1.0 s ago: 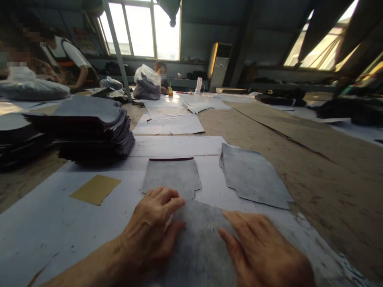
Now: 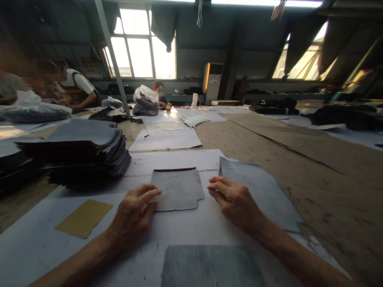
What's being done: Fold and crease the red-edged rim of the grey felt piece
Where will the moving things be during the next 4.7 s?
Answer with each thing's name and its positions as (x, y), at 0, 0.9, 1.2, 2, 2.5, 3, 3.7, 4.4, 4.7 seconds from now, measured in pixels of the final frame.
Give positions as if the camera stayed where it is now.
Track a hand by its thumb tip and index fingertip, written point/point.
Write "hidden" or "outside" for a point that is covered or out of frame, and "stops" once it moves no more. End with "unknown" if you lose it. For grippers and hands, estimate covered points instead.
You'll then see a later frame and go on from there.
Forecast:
grey felt piece with red rim: (212, 269) outside outside outside outside outside outside outside outside
left hand: (155, 200)/(161, 193) (191, 253)/(212, 259) (192, 265)/(209, 272) (192, 260)/(210, 267) (191, 260)/(210, 268) (191, 261)/(206, 270) (173, 266)/(189, 262) (157, 260)/(175, 258) (152, 262)/(175, 257)
right hand: (214, 190)/(207, 194) (239, 254)/(228, 260) (246, 265)/(230, 266) (238, 265)/(223, 269) (262, 268)/(244, 271) (225, 278)/(206, 268) (214, 278)/(195, 260) (199, 267)/(181, 251) (193, 270)/(176, 257)

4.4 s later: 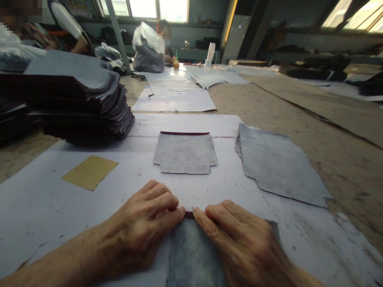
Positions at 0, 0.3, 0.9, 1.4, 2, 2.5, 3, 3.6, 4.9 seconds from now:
grey felt piece with red rim: (202, 259) (202, 260) (199, 259) (200, 263) (219, 270) (247, 275) (269, 281) (283, 283) (272, 276)
left hand: (169, 218)/(189, 218) (164, 219)/(190, 217) (153, 250)/(174, 244) (152, 252)/(175, 247) (186, 229)/(216, 211) (185, 235)/(212, 215) (236, 239)/(258, 220) (278, 251)/(308, 251) (236, 242)/(266, 238)
right hand: (216, 230)/(195, 213) (210, 231)/(189, 217) (206, 232)/(179, 217) (217, 231)/(187, 210) (236, 250)/(211, 236) (337, 283)/(303, 261) outside/(307, 257) outside/(293, 252) (331, 283)/(285, 246)

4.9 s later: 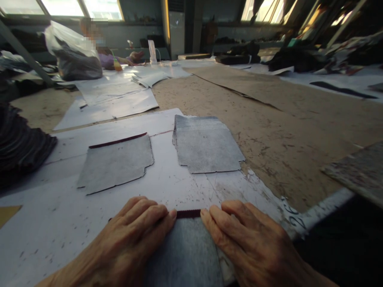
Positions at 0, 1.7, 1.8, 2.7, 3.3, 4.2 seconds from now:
grey felt piece with red rim: (183, 255) (33, 261) (25, 260) (54, 182) (91, 160) (105, 165)
left hand: (153, 238)/(181, 220) (84, 224)/(101, 231) (83, 220)/(95, 231) (1, 158)/(77, 168) (79, 176)/(75, 191) unknown

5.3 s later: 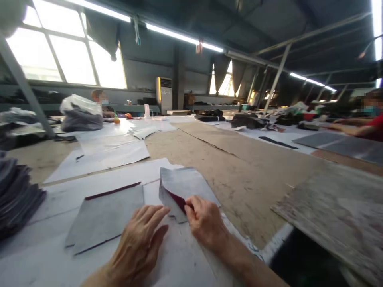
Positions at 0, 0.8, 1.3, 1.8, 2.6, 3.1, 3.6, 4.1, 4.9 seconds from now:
grey felt piece with red underside: (186, 191) (185, 216) (184, 245) outside outside outside outside outside outside
left hand: (161, 225)/(169, 210) (165, 199)/(167, 188) (132, 204)/(136, 199) (73, 286)/(99, 253) outside/(95, 269) (66, 286)/(96, 271) outside/(68, 276) outside outside

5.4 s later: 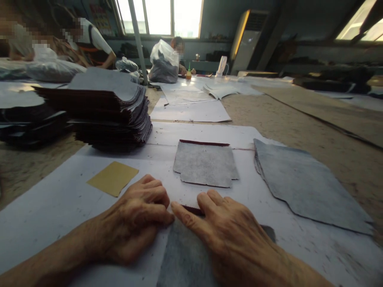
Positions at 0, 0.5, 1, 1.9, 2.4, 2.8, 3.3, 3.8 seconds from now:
grey felt piece with red underside: (194, 257) (224, 260) (257, 272) (262, 271) (247, 266) (248, 266) (257, 268) (256, 268)
left hand: (161, 217)/(173, 228) (178, 209)/(183, 184) (259, 232)/(271, 240) (249, 235)/(280, 228) (241, 226)/(255, 224) (240, 228)/(257, 223) (247, 225)/(278, 223) (249, 235)/(288, 236)
right hand: (210, 231)/(180, 206) outside/(295, 260) (308, 275)/(275, 241) (326, 280)/(283, 245) (325, 259)/(292, 238) (273, 214)/(267, 226) (324, 269)/(282, 240) (326, 275)/(278, 238)

